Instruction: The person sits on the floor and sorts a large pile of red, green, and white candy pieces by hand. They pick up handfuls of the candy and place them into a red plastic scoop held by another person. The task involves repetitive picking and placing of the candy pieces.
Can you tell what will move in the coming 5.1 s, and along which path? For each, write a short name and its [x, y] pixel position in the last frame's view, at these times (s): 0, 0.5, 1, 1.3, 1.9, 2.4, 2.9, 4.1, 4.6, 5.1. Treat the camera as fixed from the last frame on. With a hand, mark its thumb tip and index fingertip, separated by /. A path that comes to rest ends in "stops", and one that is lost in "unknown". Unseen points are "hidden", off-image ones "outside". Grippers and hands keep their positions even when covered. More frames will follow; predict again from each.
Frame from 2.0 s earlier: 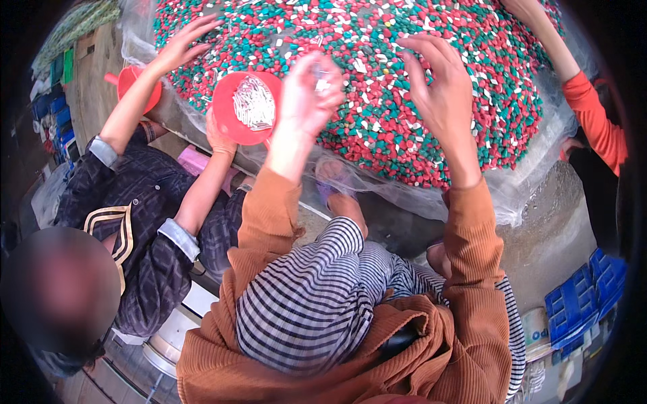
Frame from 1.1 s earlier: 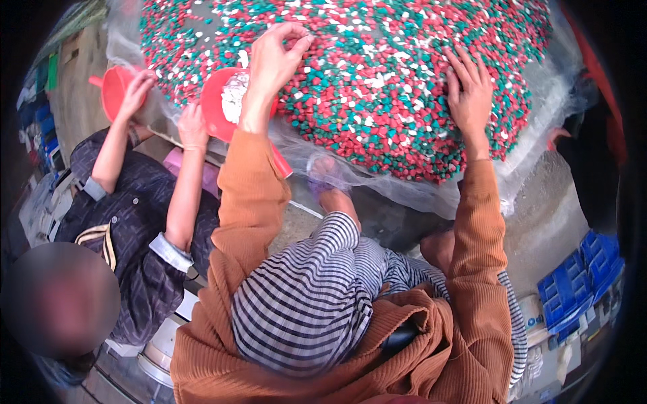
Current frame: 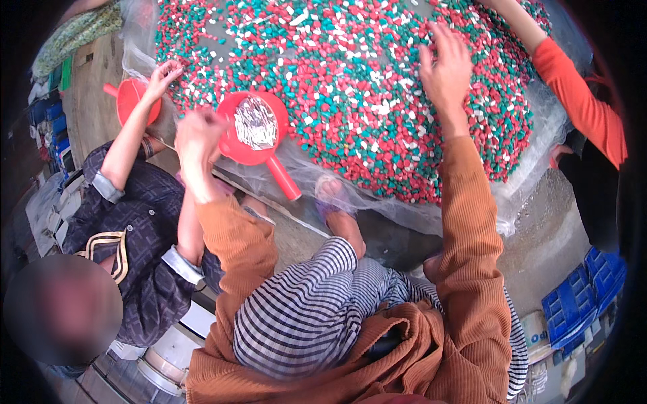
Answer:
handful of red, green and white pieces: hidden hidden [328, 34] [363, 75] hidden hidden hidden hidden hidden hidden
small bunch of silver metal clips: hidden hidden hidden hidden hidden [369, 46] hidden [370, 70] [348, 70] hidden
small bunch of silver metal clips: hidden hidden hidden hidden hidden [461, 77] hidden [451, 108] [472, 124] [457, 151]
left hand: [230, 122]/[218, 122] [294, 49]/[225, 21] [348, 58]/[308, 8] [341, 69]/[342, 42] [365, 159]/[370, 115] [367, 53]/[367, 50] [421, 55]/[409, 47] [379, 81]/[379, 69] [363, 88]/[367, 85] [352, 86]/[366, 82]
right hand: [420, 45]/[431, 22] outside [338, 17]/[345, 11] [398, 64]/[401, 53] [408, 91]/[399, 75] [455, 82]/[453, 73] [471, 58]/[460, 55] [447, 109]/[454, 104] [444, 132]/[448, 129] [445, 164]/[445, 159]

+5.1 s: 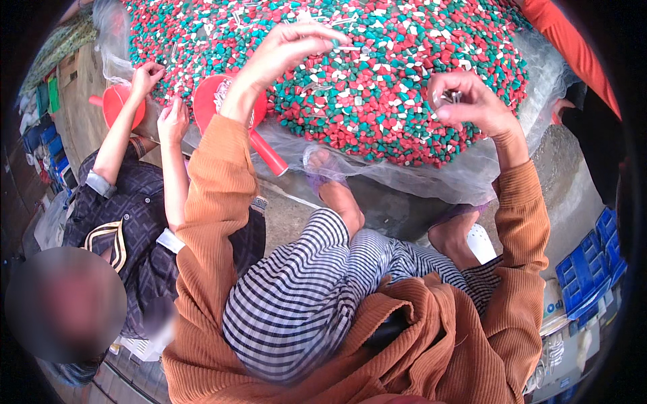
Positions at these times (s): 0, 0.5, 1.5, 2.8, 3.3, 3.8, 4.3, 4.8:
small bunch of silver metal clips: hidden hidden [265, 38] [300, 79] hidden hidden hidden hidden
small bunch of silver metal clips: [449, 98] hidden hidden [413, 30] hidden hidden hidden hidden
left hand: [327, 45]/[343, 40] outside [263, 7]/[262, 24] [313, 87]/[309, 77] [204, 117]/[205, 92] [239, 67]/[236, 46] [230, 44]/[225, 32] [335, 29]/[305, 10]
right hand: [436, 113]/[437, 109] [361, 4]/outside [342, 15]/[350, 12] [420, 33]/[414, 29] [263, 81]/[256, 72] [329, 126]/[326, 119] [333, 122]/[331, 114] [400, 102]/[399, 96]

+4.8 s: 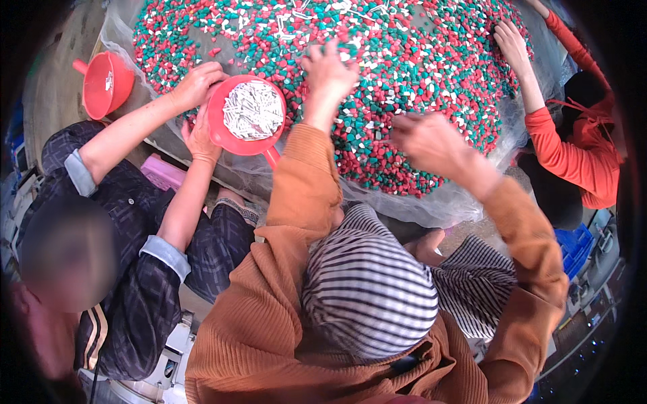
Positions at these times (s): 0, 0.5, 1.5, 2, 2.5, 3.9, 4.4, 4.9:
left hand: [355, 63]/[332, 37] [446, 105]/[447, 67] [289, 11]/[252, 19] outside [177, 30]/[188, 22] [325, 25]/[309, 19] [386, 30]/[355, 10] [426, 147]/[428, 136]
right hand: [406, 145]/[406, 140] [464, 77]/[451, 54] outside outside [502, 214]/[527, 215] [532, 176]/[538, 162] [509, 139]/[506, 123] [457, 74]/[451, 63]

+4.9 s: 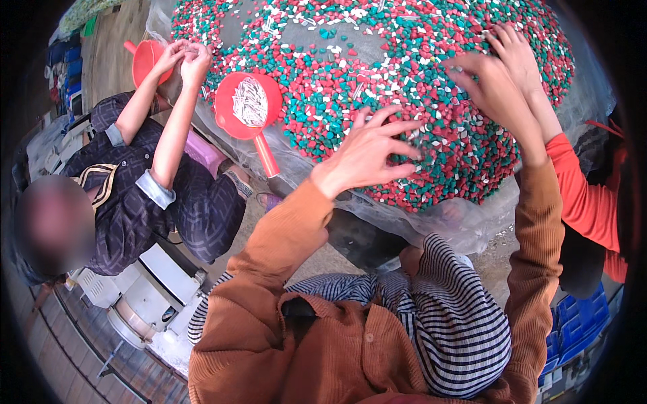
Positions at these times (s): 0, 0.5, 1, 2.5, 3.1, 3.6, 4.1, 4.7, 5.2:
small bunch of silver metal clips: hidden hidden hidden hidden [367, 114] [379, 122] [384, 125] [394, 116] [469, 193]
small bunch of silver metal clips: hidden hidden hidden hidden [467, 152] hidden hidden [469, 168] [520, 173]
left hand: [410, 153]/[415, 141] [350, 20]/[341, 18] [384, 2]/[375, 6] [403, 148]/[387, 130] [367, 104]/[378, 110] [400, 132]/[387, 127] [399, 129]/[389, 126] [408, 118]/[409, 109] [478, 162]/[495, 180]
right hand: [456, 71]/[450, 59] [451, 39]/[448, 35] [443, 86]/[442, 82] [453, 149]/[450, 144] [467, 157]/[460, 148] [436, 174]/[429, 160] [439, 175]/[440, 170] [460, 177]/[454, 179] [504, 177]/[512, 163]

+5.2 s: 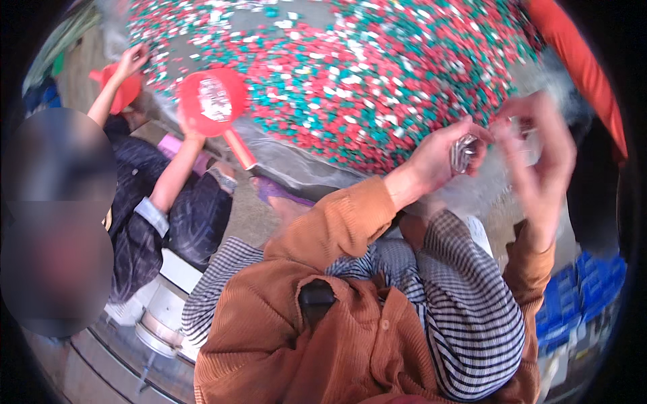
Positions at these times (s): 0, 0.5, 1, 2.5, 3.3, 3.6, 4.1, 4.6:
small bunch of silver metal clips: [463, 154] [191, 102] hidden hidden hidden hidden hidden hidden
small bunch of silver metal clips: hidden hidden hidden hidden hidden hidden [262, 3] [272, 12]
left hand: [469, 118]/[491, 136] [167, 102]/[181, 97] outside [277, 26]/[274, 14] [286, 35]/[283, 19] [285, 38]/[283, 25] outside [280, 21]/[295, 14]
right hand: [498, 133]/[506, 115] [464, 140]/[464, 113] unknown

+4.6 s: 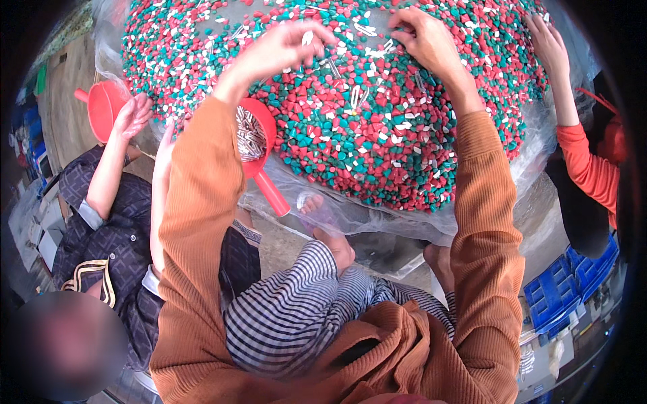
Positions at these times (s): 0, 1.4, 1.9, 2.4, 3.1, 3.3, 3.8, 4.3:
small bunch of silver metal clips: [307, 39] [333, 63] [264, 101] [207, 142] hidden hidden hidden hidden
small bunch of silver metal clips: hidden hidden hidden hidden [300, 69] [289, 68] [364, 59] [452, 65]
left hand: [317, 51]/[332, 45] [335, 44]/[344, 45] [368, 96]/[356, 92] [217, 139]/[206, 130] [170, 38]/[174, 25] [140, 39]/[145, 25] [261, 28]/[235, 10] [385, 117]/[394, 107]
right hand: [392, 34]/[395, 25] [421, 85]/[427, 70] [423, 77]/[424, 64] [260, 161]/[259, 145] [309, 68]/[307, 62] [301, 58]/[303, 53] [307, 69]/[304, 65] [452, 69]/[440, 61]

